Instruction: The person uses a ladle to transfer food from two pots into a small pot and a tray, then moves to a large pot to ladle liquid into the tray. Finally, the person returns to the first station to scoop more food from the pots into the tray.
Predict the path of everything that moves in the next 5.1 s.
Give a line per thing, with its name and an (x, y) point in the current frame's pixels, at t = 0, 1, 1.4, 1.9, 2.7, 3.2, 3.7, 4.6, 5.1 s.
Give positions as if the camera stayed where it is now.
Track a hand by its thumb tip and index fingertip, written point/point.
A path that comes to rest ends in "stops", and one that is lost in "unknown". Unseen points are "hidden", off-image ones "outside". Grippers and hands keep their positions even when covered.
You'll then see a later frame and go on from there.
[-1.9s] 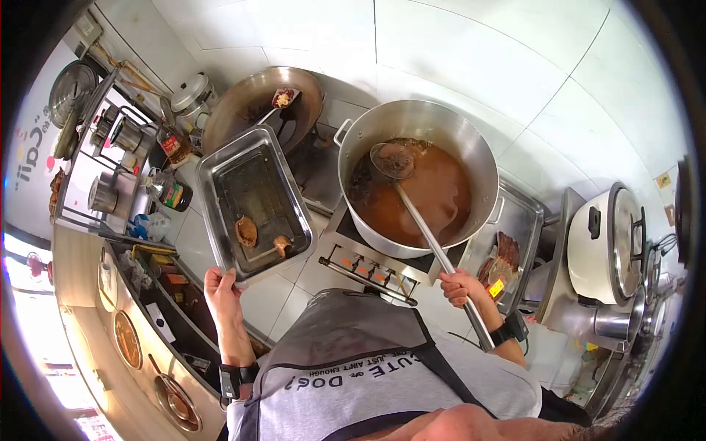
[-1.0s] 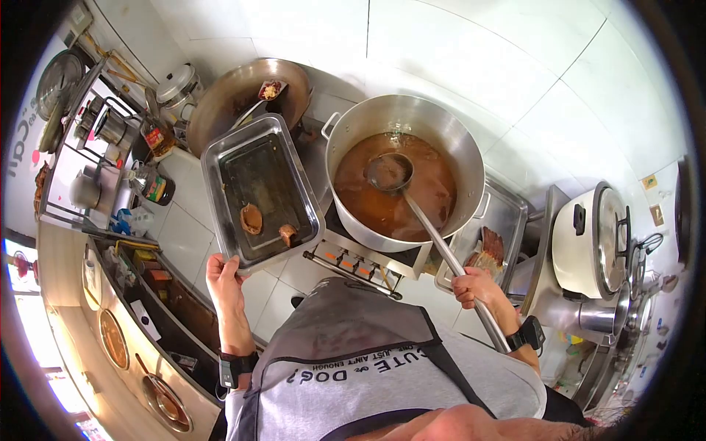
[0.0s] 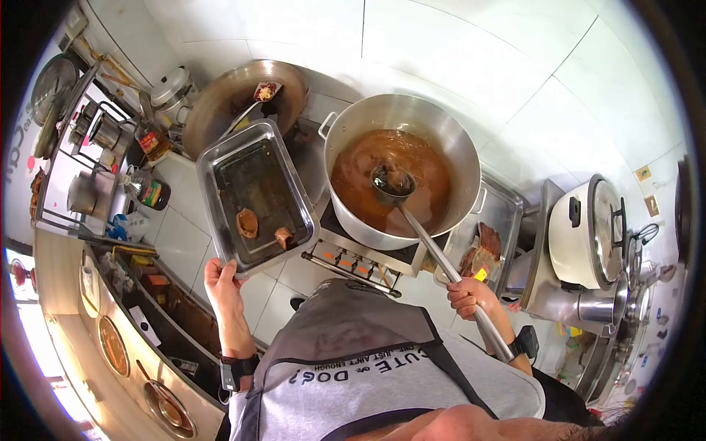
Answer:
rectangular steel tray: (257, 198) (271, 197) (283, 185) (286, 174) (298, 152) (298, 156) (146, 221) (112, 356) (126, 381)
large long-handled steel ladle: (430, 244) (423, 205) (423, 186) (421, 176) (409, 147) (397, 171) (169, 218) (72, 306) (78, 309)
left hand: (231, 261)/(226, 261) (246, 255)/(241, 256) (259, 239)/(255, 239) (264, 228)/(259, 226) (276, 199)/(271, 199) (285, 192)/(280, 191) (167, 240)/(164, 239) (133, 370)/(134, 374) (143, 383)/(144, 386)
right hand: (451, 282)/(464, 287) (445, 271)/(448, 272) (447, 247)/(449, 247) (446, 230)/(447, 230) (437, 202)/(447, 209) (474, 262)/(474, 261) (267, 301)/(270, 291) (77, 283)/(77, 280) (84, 296)/(81, 292)

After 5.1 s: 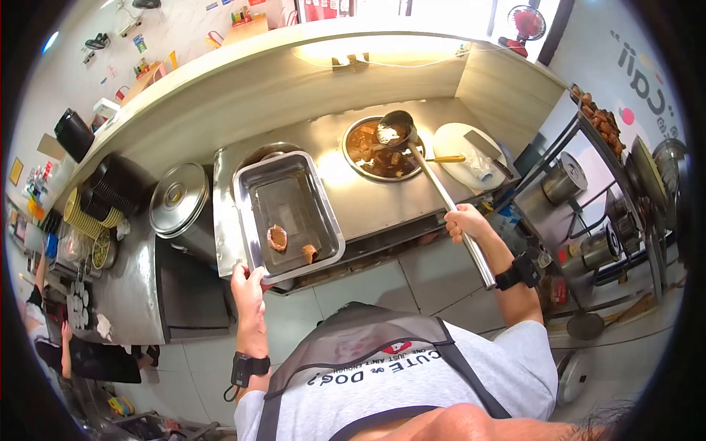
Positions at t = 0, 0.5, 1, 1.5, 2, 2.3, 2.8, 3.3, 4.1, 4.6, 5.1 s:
rectangular steel tray: (288, 216) (263, 227) (267, 221) (259, 224) (227, 239) (229, 243) (235, 251) (238, 240) stops
large long-handled steel ladle: (437, 184) (438, 179) (441, 174) (426, 189) (359, 183) (279, 234) (266, 267) (263, 254) (230, 295) (221, 303) (209, 309)
mesh skimmer with wooden handle: (295, 193) (295, 193) (295, 193) (295, 193) (295, 193) (295, 193) (295, 193) (295, 193) (292, 185) (296, 172) (302, 162)
left hand: (261, 269)/(256, 270) (243, 284)/(237, 284) (245, 276)/(239, 276) (240, 277)/(236, 277) (224, 284)/(221, 286) (225, 282)/(222, 283) (233, 280)/(232, 281) (260, 272)/(229, 254) (219, 327)/(220, 317) (218, 331)/(216, 320) (204, 338)/(202, 327)
right hand: (445, 218)/(454, 218) (450, 214)/(454, 216) (457, 224)/(465, 219) (440, 224)/(446, 232) (420, 253)/(420, 257) (372, 295)/(376, 297) (332, 307)/(338, 307) (292, 256)/(295, 277) (312, 205)/(313, 218) (327, 200)/(336, 202) (348, 204)/(357, 202)

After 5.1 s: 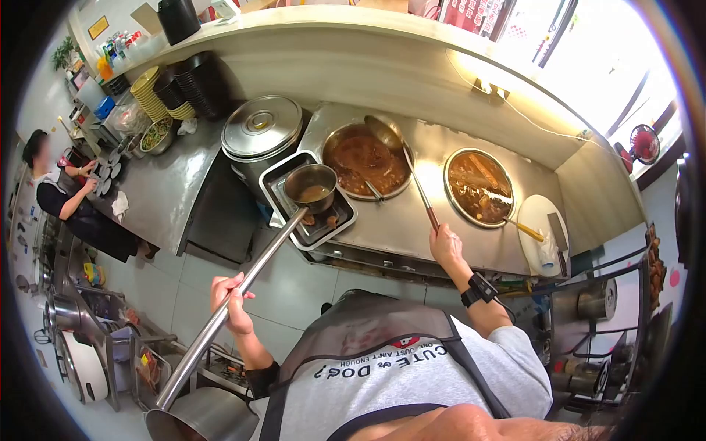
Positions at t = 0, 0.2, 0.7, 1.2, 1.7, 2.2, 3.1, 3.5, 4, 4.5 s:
large long-handled steel ladle: (258, 267) (252, 266) (241, 261) (239, 262) (253, 254) (256, 254) (267, 249) (273, 238) (282, 231) (290, 230)
mesh skimmer with wooden handle: (409, 163) (407, 168) (403, 166) (394, 170) (393, 172) (397, 168) (401, 192) (491, 171) (578, 233) (554, 230)
left hand: (237, 293)/(240, 281) (230, 291)/(234, 278) (217, 288)/(222, 275) (214, 287)/(220, 274) (216, 287)/(221, 272) (218, 289)/(224, 274) (219, 286)/(226, 272) (214, 281)/(223, 267) (214, 272)/(218, 257) (221, 289)/(230, 272)
right hand: (434, 228)/(442, 230) (433, 232)/(442, 237) (427, 231)/(436, 243) (425, 229)/(425, 247) (418, 230)/(418, 247) (427, 230)/(427, 249) (424, 236)/(424, 255) (501, 248)/(493, 266) (564, 275)/(556, 282) (543, 255)/(535, 262)

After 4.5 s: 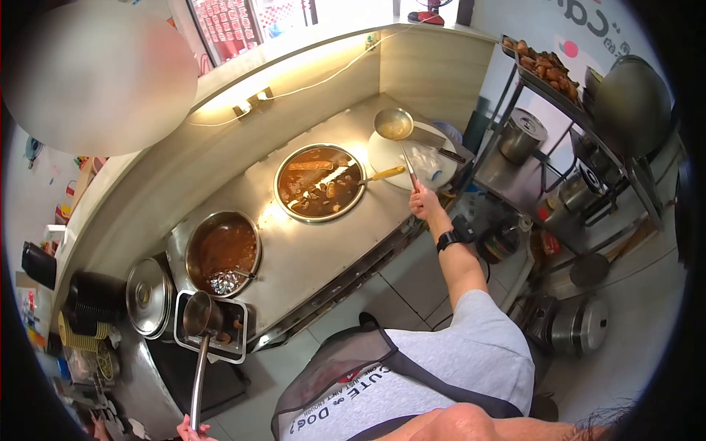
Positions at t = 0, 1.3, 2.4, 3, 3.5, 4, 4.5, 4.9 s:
large long-handled steel ladle: (200, 373) (194, 412) (184, 396) (184, 400) (186, 405) (195, 391) (198, 374) (200, 386)
mesh skimmer with wooden handle: (404, 150) (393, 162) stops
wire strainer with steel handle: (242, 273) (242, 273) (231, 246) (255, 273) (221, 252) (225, 274) (311, 170) (412, 143)
left hand: (202, 440)/(196, 427) (196, 437)/(192, 428) (187, 433)/(184, 423) (185, 432)/(183, 422) (189, 433)/(186, 423) (195, 434)/(191, 425) (189, 434)/(184, 421) (195, 436)/(189, 431)
right hand: (417, 178)/(414, 192) (252, 275)/(254, 266) (240, 244)/(248, 248) (279, 294)/(281, 301) (250, 288)/(255, 295) (252, 290)/(260, 290) (358, 210)/(356, 207) (427, 173)/(430, 171)

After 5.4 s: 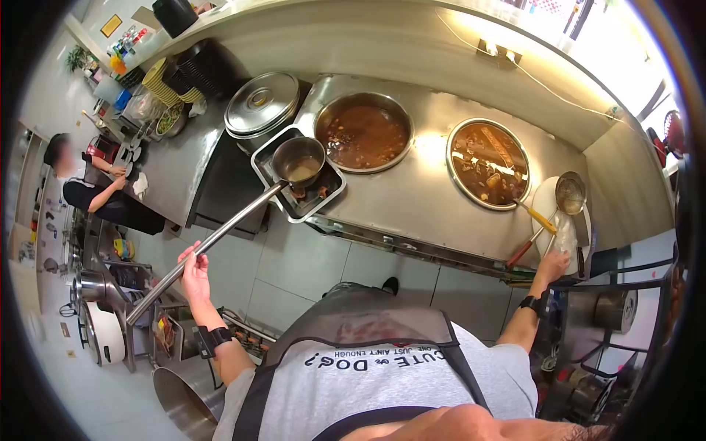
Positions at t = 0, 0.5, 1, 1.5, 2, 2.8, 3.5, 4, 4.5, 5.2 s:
large long-handled steel ladle: (228, 225) (224, 230) (236, 220) (242, 218) (246, 218) (241, 218) (239, 224) (251, 223) (254, 228) (248, 235)
small ladle with yellow handle: (526, 208) (526, 208) (526, 208) (526, 208) (526, 208) (526, 208) (526, 208) (526, 208) (525, 198) (509, 180)
left hand: (190, 254)/(189, 247) (194, 256)/(193, 246) (192, 258)/(190, 248) (190, 260)/(189, 249) (192, 261)/(191, 250) (193, 257)/(191, 248) (197, 261)/(201, 253) (202, 267)/(204, 257) (209, 276)/(210, 264) (208, 274)/(210, 263)
right hand: (558, 251)/(564, 252) (376, 273)/(378, 267) (381, 225)/(383, 222) (374, 221)/(376, 220) (376, 219)/(378, 218) (342, 254)/(341, 256) (395, 278)/(398, 279) (538, 260)/(544, 265) (538, 204)/(544, 205) (512, 183)/(514, 174)

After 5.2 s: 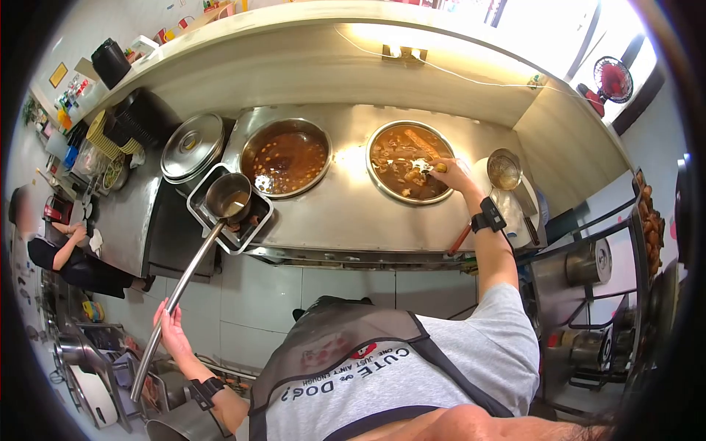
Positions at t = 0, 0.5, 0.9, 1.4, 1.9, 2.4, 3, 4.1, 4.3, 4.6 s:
small ladle with yellow handle: (431, 171) (442, 160) (446, 149) (430, 159) (446, 157) (334, 155) (294, 181) (283, 166) (271, 179) (280, 163)
left hand: (161, 312)/(162, 302) (163, 313)/(163, 303) (164, 314)/(164, 304) (166, 315)/(165, 306) (168, 314)/(166, 308) (156, 310)/(155, 303) (148, 307)/(147, 298) stops
right hand: (432, 173)/(433, 164) (447, 161)/(449, 154) (455, 166)/(458, 154) (439, 180)/(441, 168) (468, 171)/(466, 169) (365, 166)/(362, 165) (298, 188)/(296, 177) (288, 177)/(286, 164) (276, 185)/(273, 172) (279, 177)/(278, 163)

